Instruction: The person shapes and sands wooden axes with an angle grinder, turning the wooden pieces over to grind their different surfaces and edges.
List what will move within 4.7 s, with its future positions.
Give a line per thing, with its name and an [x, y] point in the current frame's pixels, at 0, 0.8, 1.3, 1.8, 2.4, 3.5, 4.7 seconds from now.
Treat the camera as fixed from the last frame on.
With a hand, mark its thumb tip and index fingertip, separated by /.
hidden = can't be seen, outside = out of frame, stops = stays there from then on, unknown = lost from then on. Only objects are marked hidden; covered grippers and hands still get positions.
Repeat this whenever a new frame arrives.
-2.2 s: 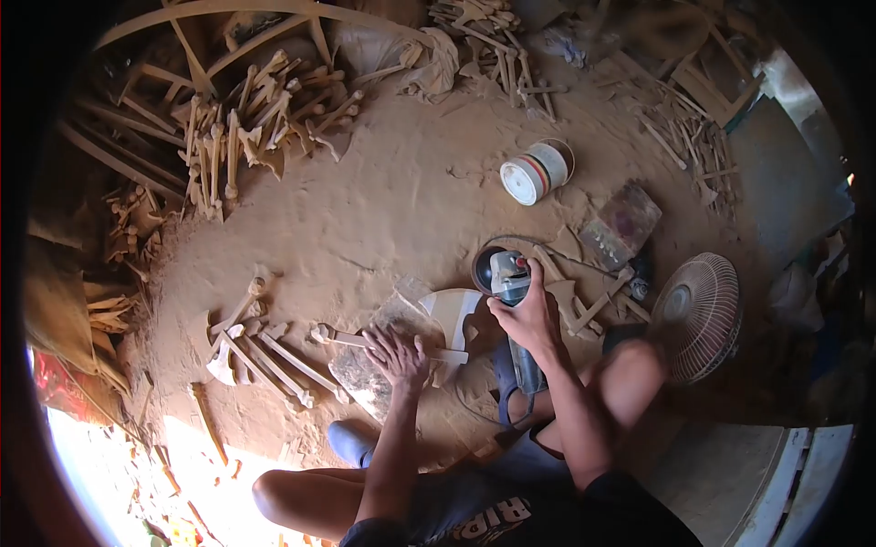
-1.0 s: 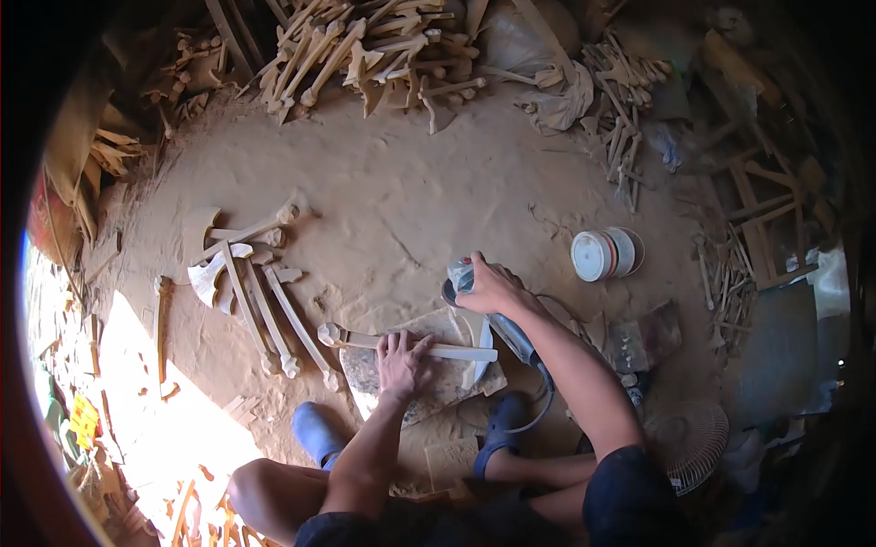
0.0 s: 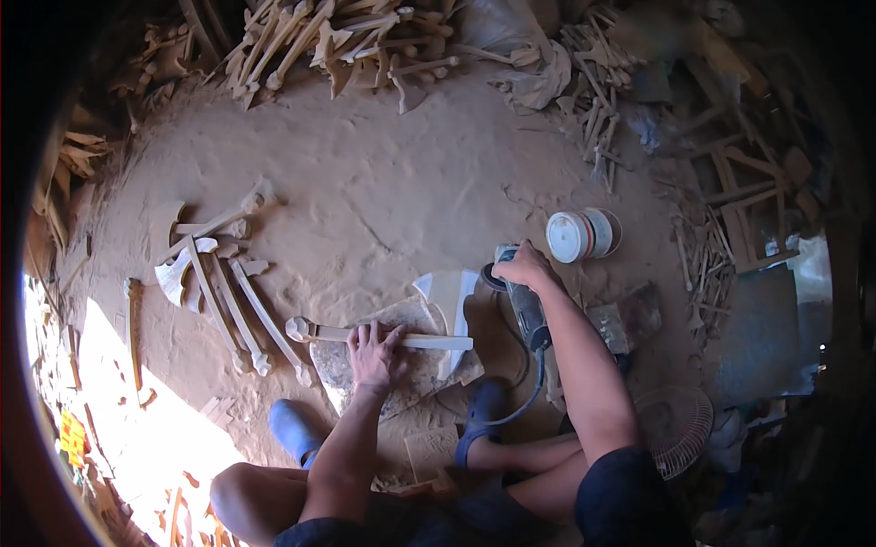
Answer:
angle grinder: [521, 294] [478, 294] [526, 300] [628, 346] [476, 378] [400, 406] [406, 402]
wooden axe with broad blade: [402, 339] [401, 339] [402, 340] [396, 360] [332, 379] [331, 392] [333, 386]
left hand: [402, 360]/[401, 327] [404, 358]/[401, 327] [401, 360]/[400, 328] [398, 349]/[382, 331] [331, 339]/[332, 343] [329, 347]/[330, 358] [315, 344]/[327, 356]
right hand: [503, 273]/[523, 249] [454, 274]/[468, 240] [507, 278]/[528, 255] [635, 318]/[652, 291] [475, 401]/[491, 331] [411, 427]/[396, 379] [419, 425]/[410, 370]

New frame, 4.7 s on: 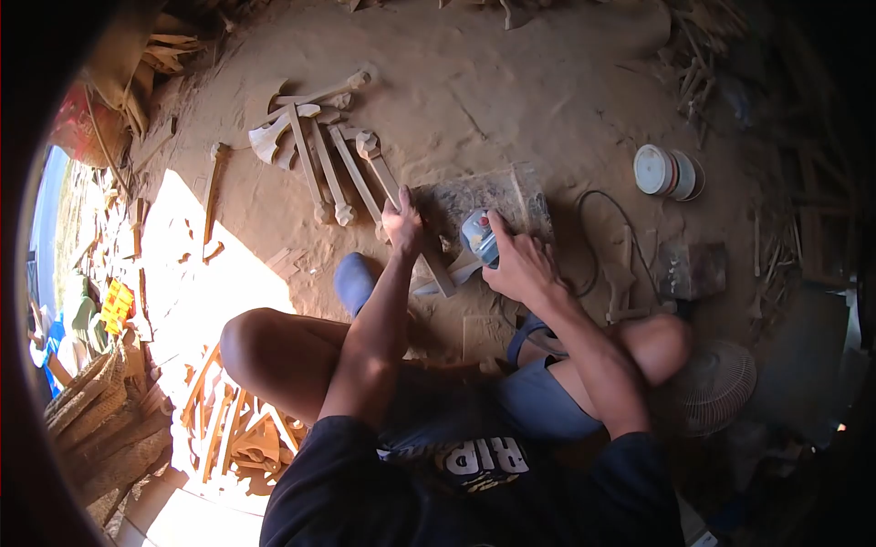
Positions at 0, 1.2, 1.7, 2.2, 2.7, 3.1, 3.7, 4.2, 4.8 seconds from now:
angle grinder: [485, 241] [475, 250] [478, 228] [548, 224] [562, 268] [553, 274] [558, 273] [549, 273] [545, 269]
left hand: [406, 185]/[415, 202] [408, 187]/[412, 206] [406, 186]/[412, 203] [420, 187]/[424, 194] [418, 204]/[416, 211] stops
right hand: [491, 268]/[496, 210] [486, 283]/[476, 232] [493, 255]/[472, 206] [537, 237]/[566, 187] [546, 270]/[581, 231] [538, 278]/[571, 238] [542, 275]/[577, 240] [534, 280]/[567, 241] [528, 282]/[560, 239]

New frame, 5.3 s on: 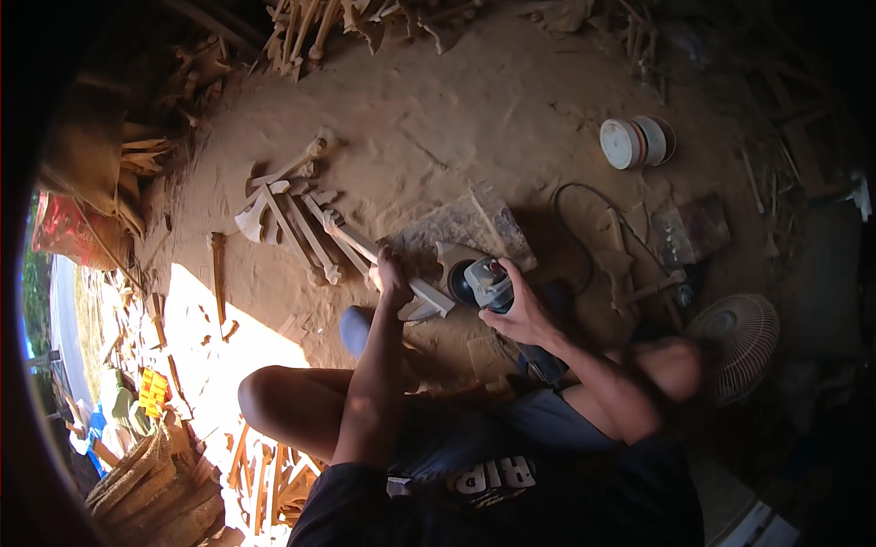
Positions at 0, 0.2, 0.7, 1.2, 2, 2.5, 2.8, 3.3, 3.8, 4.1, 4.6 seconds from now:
angle grinder: [495, 294] [493, 294] [499, 285] [495, 281] [498, 285] [516, 291] [562, 278] [681, 239] [592, 236] [575, 219] [577, 206]
wooden axe with broad blade: [401, 276] [402, 278] [403, 278] [404, 278] [402, 277] [399, 277] [400, 274] [358, 233] [167, 317] [216, 420] [248, 514]
left hand: [388, 245]/[391, 255] [388, 244]/[393, 256] [387, 245]/[389, 255] [389, 246]/[391, 255] [387, 244]/[393, 253] [389, 246]/[392, 255] [389, 241]/[392, 253] [367, 227]/[360, 221] [128, 359]/[137, 365] [196, 440]/[208, 448] [228, 520]/[234, 519]
right hand: [483, 313]/[501, 258] [482, 315]/[498, 259] [486, 301]/[507, 250] [483, 299]/[501, 246] [485, 299]/[503, 249] [506, 300]/[532, 251] [543, 270]/[581, 222] [714, 195]/[732, 178] [629, 179]/[612, 180] [595, 153]/[582, 159] [591, 139]/[575, 144]

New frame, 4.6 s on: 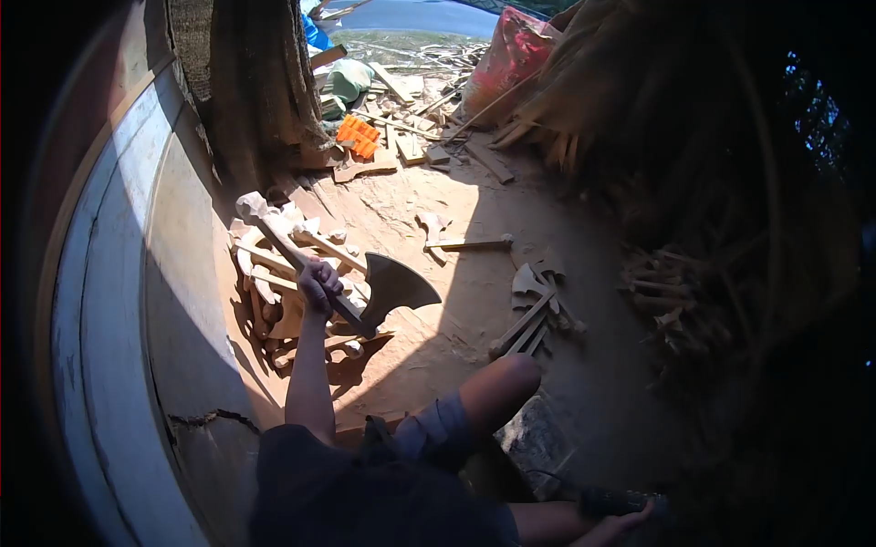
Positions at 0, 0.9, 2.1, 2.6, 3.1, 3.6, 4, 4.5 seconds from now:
wooden axe with broad blade: [328, 287] [341, 289] hidden hidden hidden [400, 380] [400, 380] [397, 373]
left hand: [319, 257]/[318, 264] [345, 254]/[351, 269] outside outside outside outside [390, 388]/[379, 383] [388, 394]/[382, 382]

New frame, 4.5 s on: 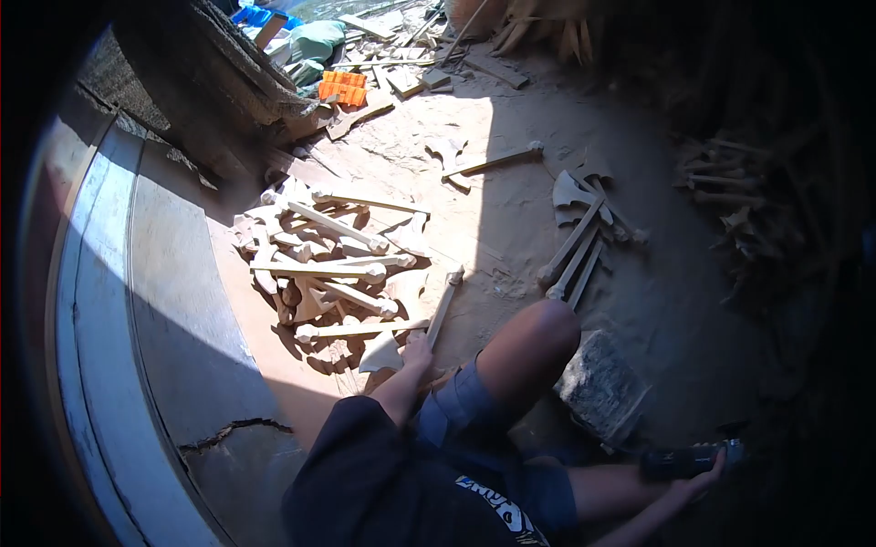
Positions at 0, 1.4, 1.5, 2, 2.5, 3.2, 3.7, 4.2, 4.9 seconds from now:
angle grinder: [688, 461] [692, 487] [695, 492] [690, 497] [684, 501] [679, 527] [672, 466] [626, 433] [627, 433]
wooden axe with notched blade: [487, 163] [487, 163] [487, 163] [491, 169] [542, 209] [621, 289] [591, 375] [572, 368] [573, 366]
left hand: [430, 351]/[422, 339] [473, 216]/[469, 209] [474, 203]/[468, 192] [466, 184]/[462, 164] [524, 217]/[529, 197] [630, 309]/[637, 302] [594, 384]/[592, 377] [586, 385]/[588, 378] [585, 383]/[583, 375]
right hand: [723, 448]/[718, 443] [723, 485]/[721, 481] [722, 483]/[724, 486] [713, 512]/[721, 509] [710, 505]/[707, 497] [700, 526]/[703, 516] [684, 448]/[699, 448] [618, 422]/[647, 410] [618, 422]/[650, 415]

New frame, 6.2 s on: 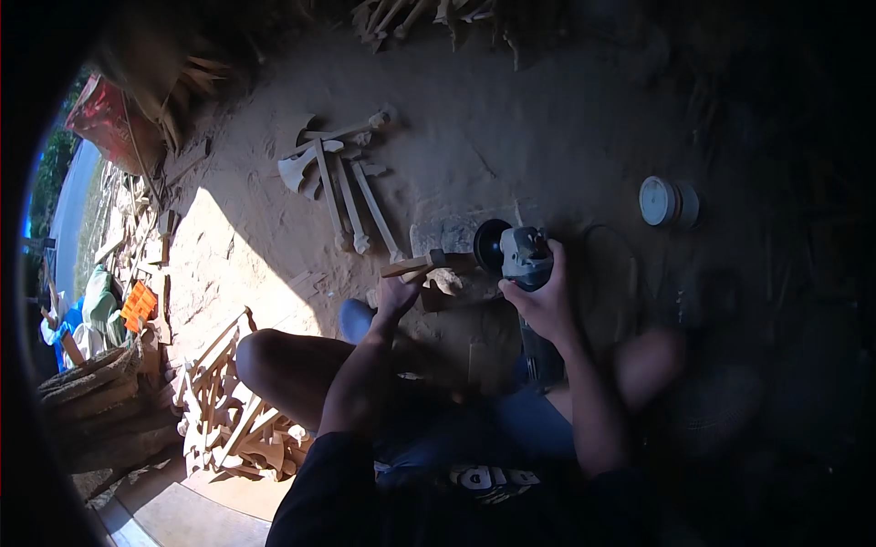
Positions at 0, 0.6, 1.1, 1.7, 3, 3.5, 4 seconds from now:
angle grinder: [530, 284] [609, 292] [485, 273] [441, 280] [468, 262] [447, 269] [546, 217]
wooden axe with notched blade: [431, 263] [490, 236] [466, 254] [477, 247] stops
left hand: [424, 272]/[415, 266] [476, 250]/[462, 237] [391, 268]/[411, 284] stops
right hand: [506, 281]/[544, 238] [606, 262]/[641, 241] [467, 289]/[493, 236] [436, 300]/[450, 245] [461, 280]/[478, 229] [445, 290]/[458, 240] [536, 223]/[564, 189]

